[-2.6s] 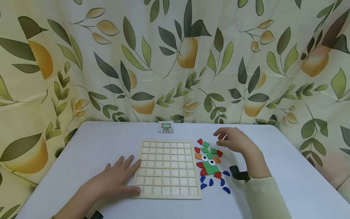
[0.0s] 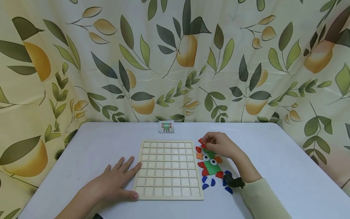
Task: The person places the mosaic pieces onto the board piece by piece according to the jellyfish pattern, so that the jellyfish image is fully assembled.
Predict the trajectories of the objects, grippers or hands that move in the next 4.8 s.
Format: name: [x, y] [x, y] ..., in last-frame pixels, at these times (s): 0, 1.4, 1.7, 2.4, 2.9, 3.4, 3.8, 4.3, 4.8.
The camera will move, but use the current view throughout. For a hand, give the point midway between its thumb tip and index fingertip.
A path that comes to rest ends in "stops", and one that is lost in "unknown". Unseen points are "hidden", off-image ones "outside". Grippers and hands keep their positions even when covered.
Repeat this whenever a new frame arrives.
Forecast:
red quarter-circle tile: [203, 146] [182, 143] [181, 148] [181, 151] stops
right hand: [210, 144] [189, 143] [189, 147] [188, 151] [192, 145] [202, 136] [205, 139] [204, 156] [204, 156]

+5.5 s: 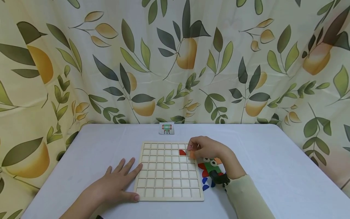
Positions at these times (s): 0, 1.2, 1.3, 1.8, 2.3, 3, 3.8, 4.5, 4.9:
orange square tile: [192, 155] [176, 152] [175, 151] [176, 152] [196, 151] [200, 158] stops
green square tile: hidden hidden hidden hidden hidden [205, 150] [197, 146] [177, 151] [176, 152]
right hand: [197, 154] [181, 150] [181, 150] [181, 151] [201, 149] [211, 151] [202, 144] [184, 149] [182, 150]

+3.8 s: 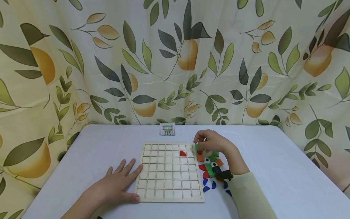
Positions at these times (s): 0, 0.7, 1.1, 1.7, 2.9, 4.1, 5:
green square tile: [197, 147] [178, 152] stops
right hand: [203, 145] [185, 150] [183, 151] [187, 150] [212, 138] [213, 147] [209, 142]

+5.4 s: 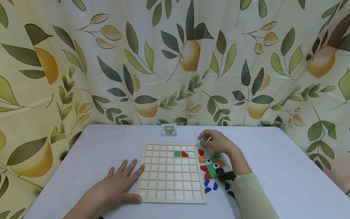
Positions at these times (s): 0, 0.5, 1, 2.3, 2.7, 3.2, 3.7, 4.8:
green square tile: [202, 144] [195, 145] [187, 149] [169, 152] stops
right hand: [207, 142] [200, 144] [192, 148] [177, 151] [177, 153] [189, 147] [209, 140] [223, 154]

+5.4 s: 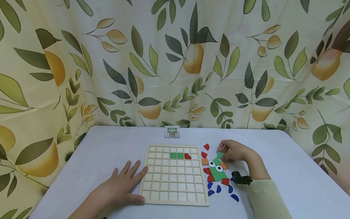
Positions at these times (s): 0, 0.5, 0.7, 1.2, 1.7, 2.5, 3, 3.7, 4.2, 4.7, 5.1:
green square tile: [220, 155] [217, 153] [215, 151] [207, 151] [200, 151] [186, 155] [175, 154] [167, 153] stops
right hand: [227, 155] [223, 152] [220, 150] [212, 149] [207, 150] [192, 153] [181, 153] [173, 151] [171, 156] [180, 150] [200, 143]

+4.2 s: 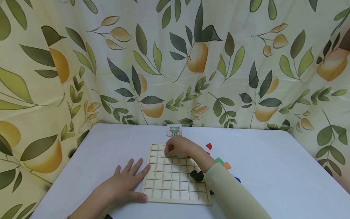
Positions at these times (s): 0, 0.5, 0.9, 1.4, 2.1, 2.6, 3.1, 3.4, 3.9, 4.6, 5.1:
red quarter-circle tile: [209, 146] [209, 146] [209, 146] [209, 146] [209, 149] [208, 149] [207, 147] [204, 147] [189, 149] [162, 152] [160, 154]
right hand: [174, 154] [183, 149] [203, 142] [212, 142] [212, 149] [214, 152] [212, 146] [209, 145] [194, 146] [168, 150] [167, 152]

